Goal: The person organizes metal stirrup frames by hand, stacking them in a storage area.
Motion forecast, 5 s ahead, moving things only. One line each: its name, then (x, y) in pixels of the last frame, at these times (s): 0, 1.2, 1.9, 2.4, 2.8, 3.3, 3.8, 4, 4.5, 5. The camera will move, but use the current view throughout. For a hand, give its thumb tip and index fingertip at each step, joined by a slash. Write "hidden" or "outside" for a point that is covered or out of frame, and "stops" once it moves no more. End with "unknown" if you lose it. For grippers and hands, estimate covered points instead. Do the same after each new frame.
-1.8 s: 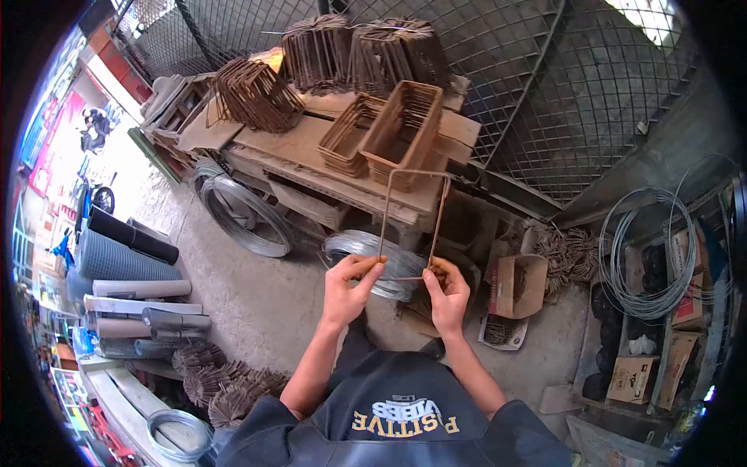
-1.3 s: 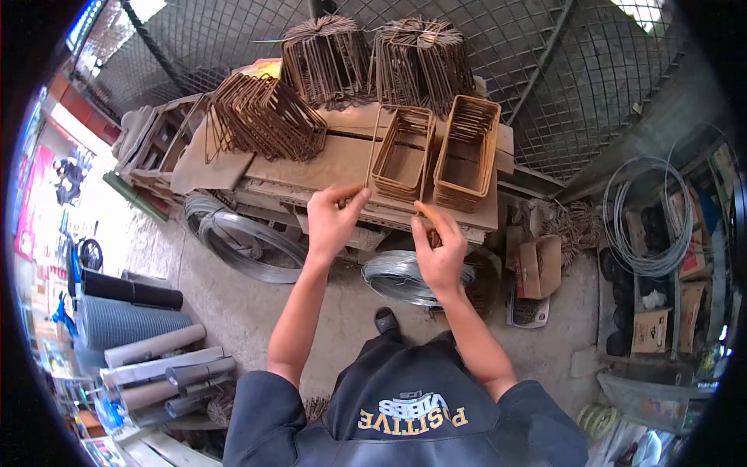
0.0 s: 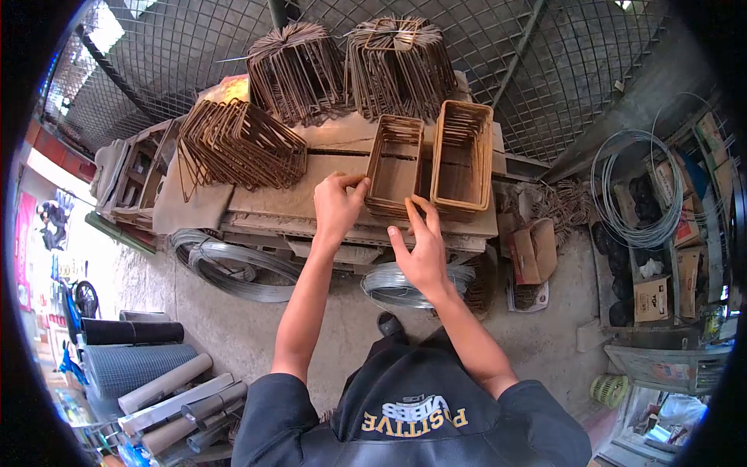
rusty rectangular metal stirrup: hidden hidden hidden (473, 263) (491, 253) (535, 257) (525, 267) (493, 261) (391, 195) (394, 161)
left hand: (366, 181)/(360, 176) (519, 287)/(517, 277) (480, 270)/(477, 274) (466, 268)/(460, 271) (485, 264)/(483, 264) (526, 279)/(518, 277) (513, 301)/(505, 299) (480, 303)/(471, 300) (363, 232)/(357, 231) (362, 176)/(359, 177)
right hand: (393, 230)/(410, 203) (544, 300)/(542, 293) (492, 275)/(492, 274) (485, 265)/(487, 267) (502, 263)/(503, 260) (541, 286)/(539, 280) (545, 299)/(544, 288) (516, 300)/(519, 294) (418, 277)/(422, 250) (388, 233)/(411, 196)

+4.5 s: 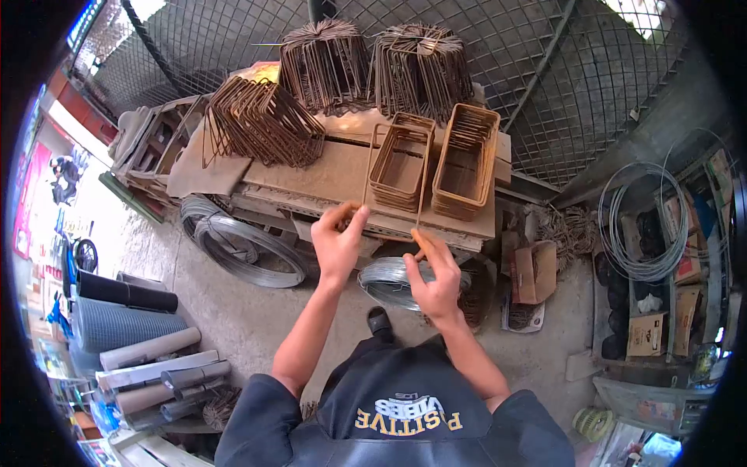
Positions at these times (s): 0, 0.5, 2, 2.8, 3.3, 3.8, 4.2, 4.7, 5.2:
rusty rectangular metal stirrup: (394, 179) (402, 151) (403, 152) hidden hidden hidden hidden hidden hidden
rusty rectangular metal stirrup: hidden hidden hidden hidden hidden hidden hidden (470, 275) (515, 275)
left hand: (364, 209)/(359, 209) (372, 162)/(369, 164) (370, 184)/(365, 177) (436, 275)/(436, 268) (499, 305)/(498, 301) (480, 302)/(476, 302) (475, 278)/(468, 279) (463, 280)/(454, 277) (508, 277)/(504, 277)
right hand: (410, 258)/(416, 232) (387, 214)/(413, 184) (396, 221)/(421, 194) (510, 289)/(517, 267) (531, 321)/(532, 313) (506, 317)/(505, 314) (487, 283)/(488, 282) (483, 278)/(484, 276) (516, 298)/(516, 295)

